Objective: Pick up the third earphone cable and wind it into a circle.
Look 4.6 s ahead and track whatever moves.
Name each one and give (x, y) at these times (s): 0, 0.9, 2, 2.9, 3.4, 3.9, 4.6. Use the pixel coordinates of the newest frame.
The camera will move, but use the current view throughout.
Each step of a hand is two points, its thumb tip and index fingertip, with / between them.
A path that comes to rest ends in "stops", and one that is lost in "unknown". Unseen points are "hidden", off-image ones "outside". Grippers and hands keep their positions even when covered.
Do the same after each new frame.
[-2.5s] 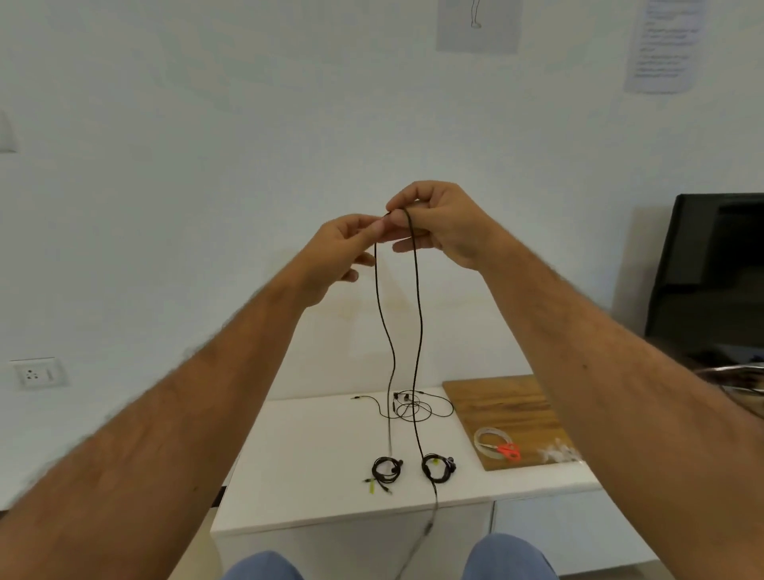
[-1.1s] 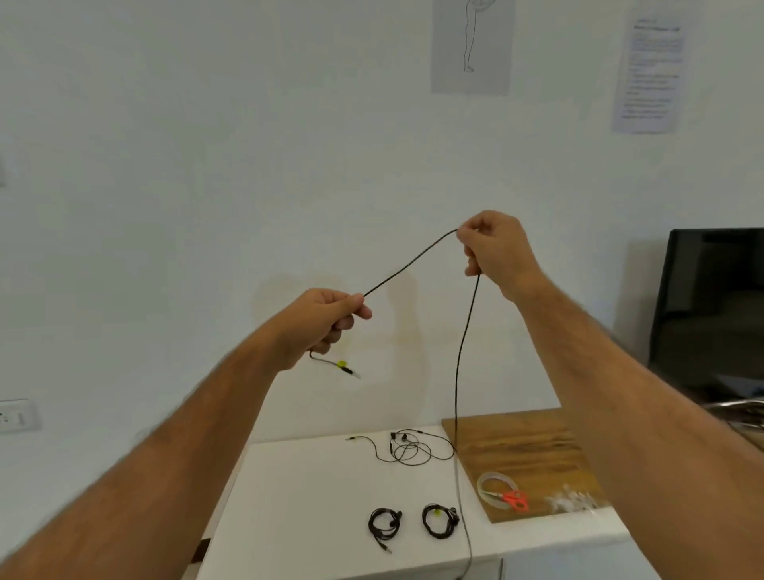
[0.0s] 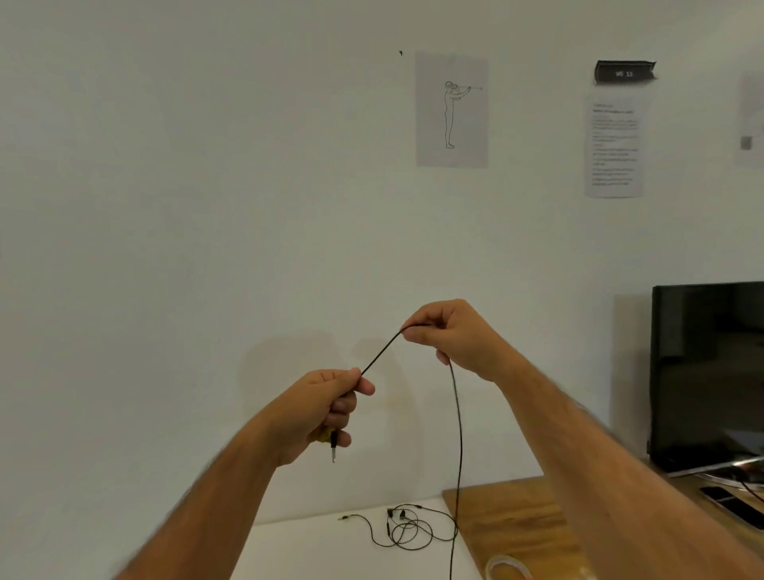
black earphone cable: (451, 365) (434, 391) (391, 511) (362, 505) outside (363, 479) (378, 467)
left hand: (358, 367)/(374, 393) (365, 369)/(381, 397) (373, 406)/(395, 415) (323, 429)/(350, 412) (379, 459)/(418, 430) (366, 404)/(390, 407) (369, 463)/(383, 486)
right hand: (405, 333)/(401, 335) (387, 339)/(384, 344) (365, 442)/(361, 452) (368, 519)/(362, 526) (370, 492)/(371, 503) (366, 495)/(382, 521) (377, 466)/(376, 474)

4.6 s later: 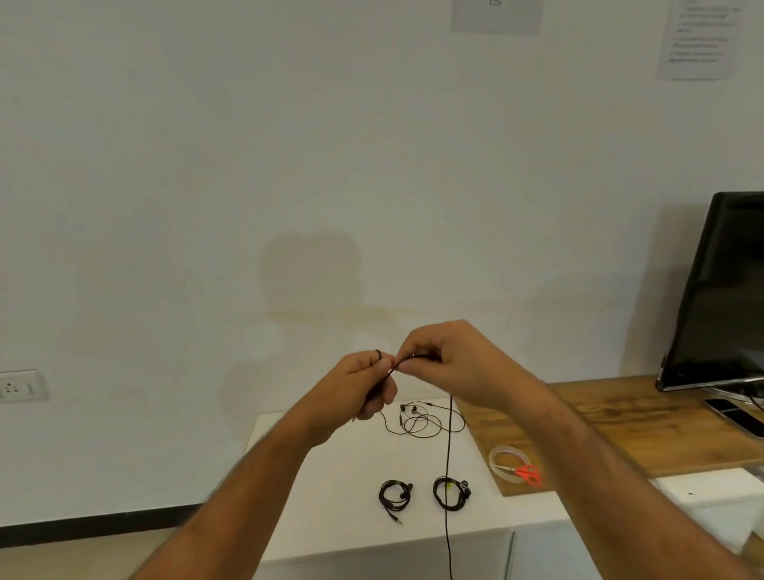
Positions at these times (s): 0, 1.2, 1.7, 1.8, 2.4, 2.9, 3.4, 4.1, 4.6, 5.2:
black earphone cable: (400, 364) (413, 393) (375, 400) (377, 394) (404, 384) (408, 384) (372, 395) (401, 391) (400, 378) (371, 413)
left hand: (389, 359)/(404, 381) (400, 335)/(408, 354) (373, 318)/(397, 330) (377, 328)/(397, 340) (405, 372)/(410, 399) (413, 351)/(432, 364) (376, 330)/(399, 339) (409, 377)/(409, 398) (406, 343)/(405, 359) (376, 355)/(388, 376)
right hand: (399, 362)/(398, 369) (390, 365)/(385, 377) (386, 429)/(373, 429) (393, 418)/(384, 421) (413, 366)/(410, 362) (397, 382)/(396, 389) (390, 436)/(376, 433) (414, 364)/(409, 360) (399, 392)/(389, 402) (391, 447)/(383, 453)

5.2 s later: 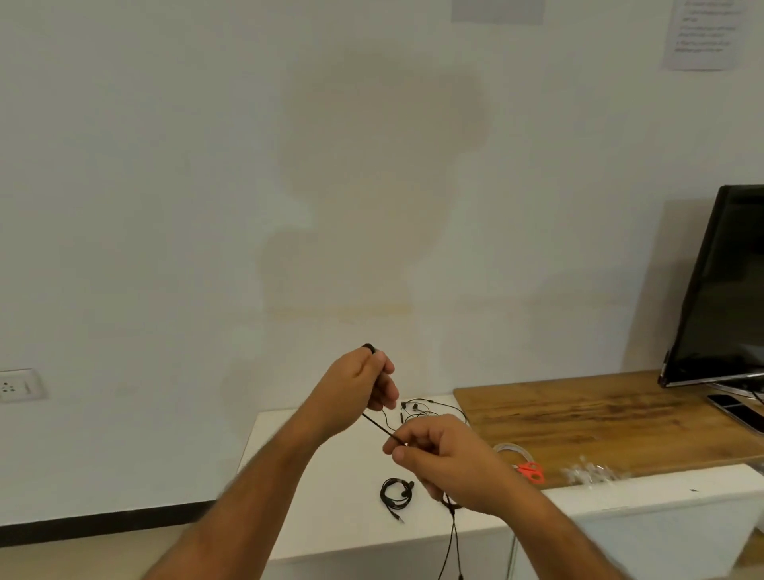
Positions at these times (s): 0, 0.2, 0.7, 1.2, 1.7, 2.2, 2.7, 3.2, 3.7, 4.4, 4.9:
black earphone cable: (372, 413) (397, 412) (413, 409) (383, 389) (390, 421) (401, 417) (395, 417) (400, 406) (389, 382) (394, 422) (399, 447)
left hand: (377, 353)/(389, 375) (393, 379)/(402, 404) (423, 381)/(410, 410) (387, 339)/(398, 365) (393, 389)/(395, 422) (413, 382)/(394, 420) (389, 378)/(375, 414) (395, 355)/(405, 394) (374, 317)/(403, 333) (395, 374)/(394, 403) (406, 406)/(411, 435)
right hand: (394, 448)/(385, 454) (404, 419)/(405, 434) (417, 375)/(413, 372) (389, 429)/(374, 440) (402, 424)/(392, 437) (413, 385)/(405, 388) (391, 401)/(386, 398) (402, 378)/(394, 376) (392, 412)/(373, 416) (400, 423)/(392, 432) (409, 405)/(398, 406)

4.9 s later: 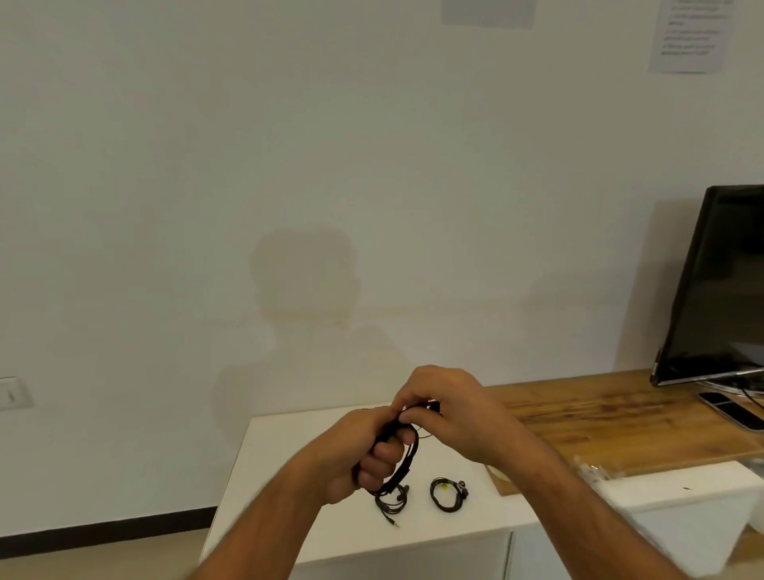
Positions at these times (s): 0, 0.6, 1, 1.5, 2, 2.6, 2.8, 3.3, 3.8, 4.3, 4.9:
black earphone cable: (392, 452) (388, 442) (384, 450) (374, 468) (352, 497) (335, 509) (332, 509) (331, 508) (330, 508) (336, 517) (335, 508)
left hand: (399, 411)/(404, 440) (385, 403)/(379, 426) (382, 409)/(386, 440) (363, 428)/(374, 452) (345, 477)/(347, 482) (325, 490)/(324, 503) (322, 490)/(323, 499) (320, 492)/(320, 498) (318, 488)/(320, 495) (326, 491)/(328, 495) (327, 482)/(333, 488)
right hand: (402, 409)/(391, 411) (402, 410)/(392, 409) (395, 424)/(386, 422) (378, 444)/(373, 439) (358, 476)/(352, 472) (341, 483)/(334, 485) (336, 486)/(335, 485) (339, 483)/(340, 473) (343, 487)/(340, 474) (353, 485)/(333, 474) (342, 478)/(333, 489)

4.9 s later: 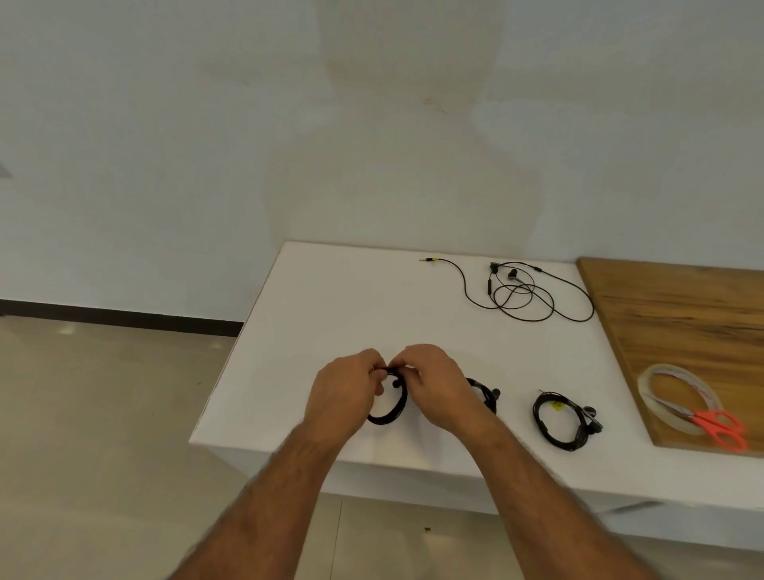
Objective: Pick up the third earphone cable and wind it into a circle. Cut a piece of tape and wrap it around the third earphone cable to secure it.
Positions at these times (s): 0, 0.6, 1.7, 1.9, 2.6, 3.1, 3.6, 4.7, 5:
orange-handled scissors: (708, 423) (708, 423) (708, 423) (708, 423) (708, 423) (708, 423) (708, 423) (696, 417) (689, 413)
left hand: (379, 366)/(386, 375) (372, 356)/(377, 364) (365, 373)/(369, 381) (370, 370)/(371, 371) (371, 358)/(365, 350) (360, 354)/(360, 343) (373, 355)/(375, 345) (647, 415)/(627, 385) (662, 411)/(644, 379)
right hand: (402, 364)/(386, 373) (396, 364)/(392, 359) (391, 374)/(396, 358) (392, 375)/(395, 357) (402, 369)/(397, 348) (432, 362)/(413, 351) (444, 362)/(427, 352) (711, 427)/(709, 407) (704, 424)/(697, 395)

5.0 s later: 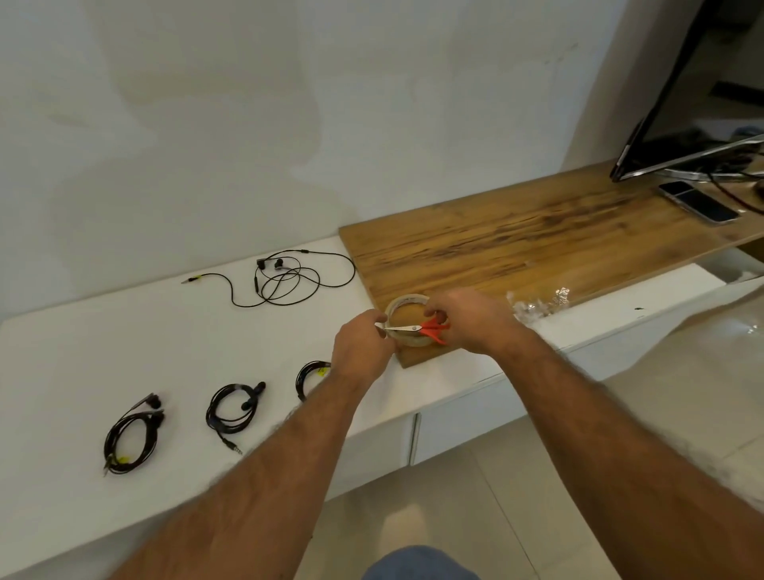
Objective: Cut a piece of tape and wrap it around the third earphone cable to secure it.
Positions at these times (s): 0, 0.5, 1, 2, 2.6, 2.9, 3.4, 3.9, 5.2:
orange-handled scissors: (425, 328) (427, 331) (425, 306) (419, 324) (413, 319) (418, 322) (415, 321) (426, 338) (409, 370)
left hand: (397, 336)/(384, 315) (402, 333)/(387, 315) (407, 328)/(388, 318) (377, 330)/(381, 323) (364, 351)/(377, 356) (352, 347)/(368, 353) (353, 352)/(365, 360) (367, 353)/(371, 353) (380, 353)/(373, 355)
right hand: (427, 333)/(421, 311) (427, 328)/(428, 326) (427, 322)/(427, 303) (421, 338)/(424, 322) (413, 330)/(422, 322) (418, 337)/(424, 319) (418, 329)/(425, 323) (423, 348)/(419, 348) (406, 378)/(400, 385)

